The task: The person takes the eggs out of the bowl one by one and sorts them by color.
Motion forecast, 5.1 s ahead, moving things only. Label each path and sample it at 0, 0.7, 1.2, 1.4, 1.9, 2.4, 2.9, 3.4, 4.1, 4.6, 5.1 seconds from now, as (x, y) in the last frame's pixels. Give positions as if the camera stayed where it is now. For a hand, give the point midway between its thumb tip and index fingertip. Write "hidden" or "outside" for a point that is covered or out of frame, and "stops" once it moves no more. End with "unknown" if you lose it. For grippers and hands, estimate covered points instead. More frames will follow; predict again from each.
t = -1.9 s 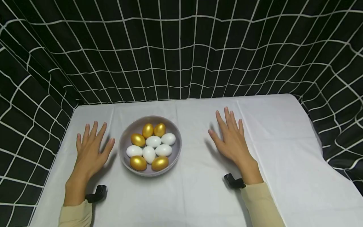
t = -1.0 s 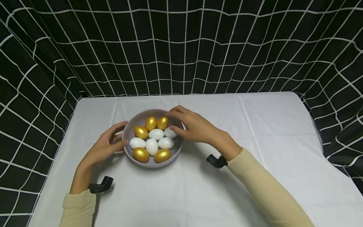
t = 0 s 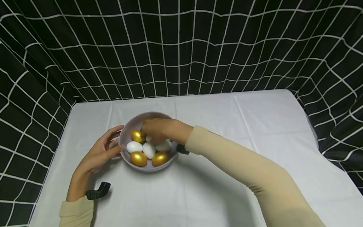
white egg: (150, 138) (150, 138) (152, 130) (160, 126) (181, 115) (186, 121) (189, 124) (188, 125) (189, 124) (191, 122) (194, 120)
right hand: (161, 138) (161, 138) (162, 131) (167, 124) (188, 115) (192, 119) (195, 122) (195, 123) (193, 119) (178, 117) (160, 132)

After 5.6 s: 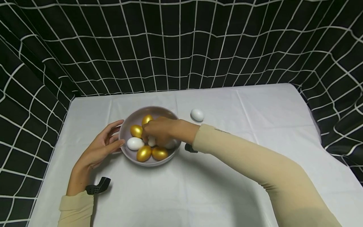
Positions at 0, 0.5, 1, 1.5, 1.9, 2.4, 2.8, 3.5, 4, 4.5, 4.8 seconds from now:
white egg: (153, 140) (151, 140) (150, 136) (152, 127) (168, 116) (195, 112) (207, 110) (209, 115) (207, 114) (205, 114) (204, 114)
right hand: (164, 140) (162, 140) (160, 135) (161, 126) (176, 116) (200, 110) (212, 108) (213, 112) (213, 110) (189, 111) (176, 122)

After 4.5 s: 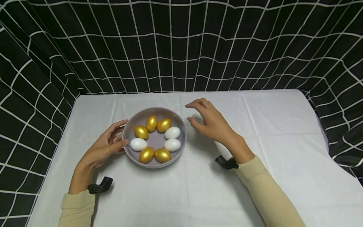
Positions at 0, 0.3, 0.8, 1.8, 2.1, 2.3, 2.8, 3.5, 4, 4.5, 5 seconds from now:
white egg: (172, 145) (172, 145) (172, 145) (169, 148) (167, 149) (167, 147) (171, 137) (185, 121) (198, 115) (211, 113) (220, 111)
right hand: (194, 114) (181, 125) (176, 143) (179, 149) (179, 148) (178, 147) (178, 137) (193, 121) (205, 114) (217, 112) (224, 110)

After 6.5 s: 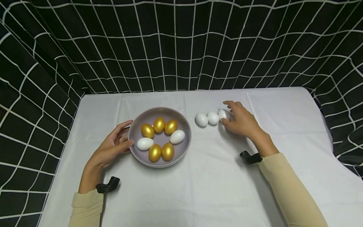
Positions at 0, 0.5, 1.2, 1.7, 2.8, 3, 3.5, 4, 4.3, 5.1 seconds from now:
white egg: (177, 137) (177, 137) (177, 137) (175, 139) (172, 137) (174, 135) (180, 130) (189, 127) (197, 124) (228, 111)
right hand: (227, 111) (210, 114) (183, 133) (184, 140) (180, 136) (180, 134) (186, 129) (195, 126) (203, 123) (231, 111)

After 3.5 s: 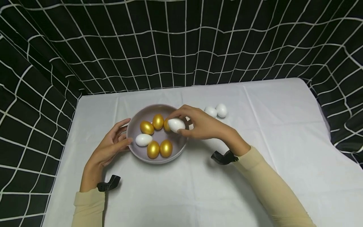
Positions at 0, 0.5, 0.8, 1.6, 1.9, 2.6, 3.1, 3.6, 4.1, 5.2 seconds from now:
white egg: (177, 125) (185, 123) (193, 119) (223, 105) (231, 105) (235, 109) stops
right hand: (183, 125) (191, 122) (200, 118) (227, 105) (233, 104) (237, 108) (236, 110) (237, 107) (213, 109) (156, 133)

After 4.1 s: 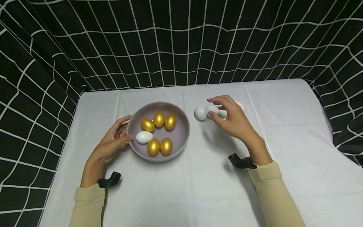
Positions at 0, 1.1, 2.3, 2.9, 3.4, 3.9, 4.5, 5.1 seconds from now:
white egg: (145, 137) (145, 137) (143, 138) (149, 132) (161, 125) (172, 117) (195, 110) (218, 105)
right hand: (214, 108) (157, 131) (153, 138) (158, 132) (168, 124) (180, 117) (202, 110) (223, 105)

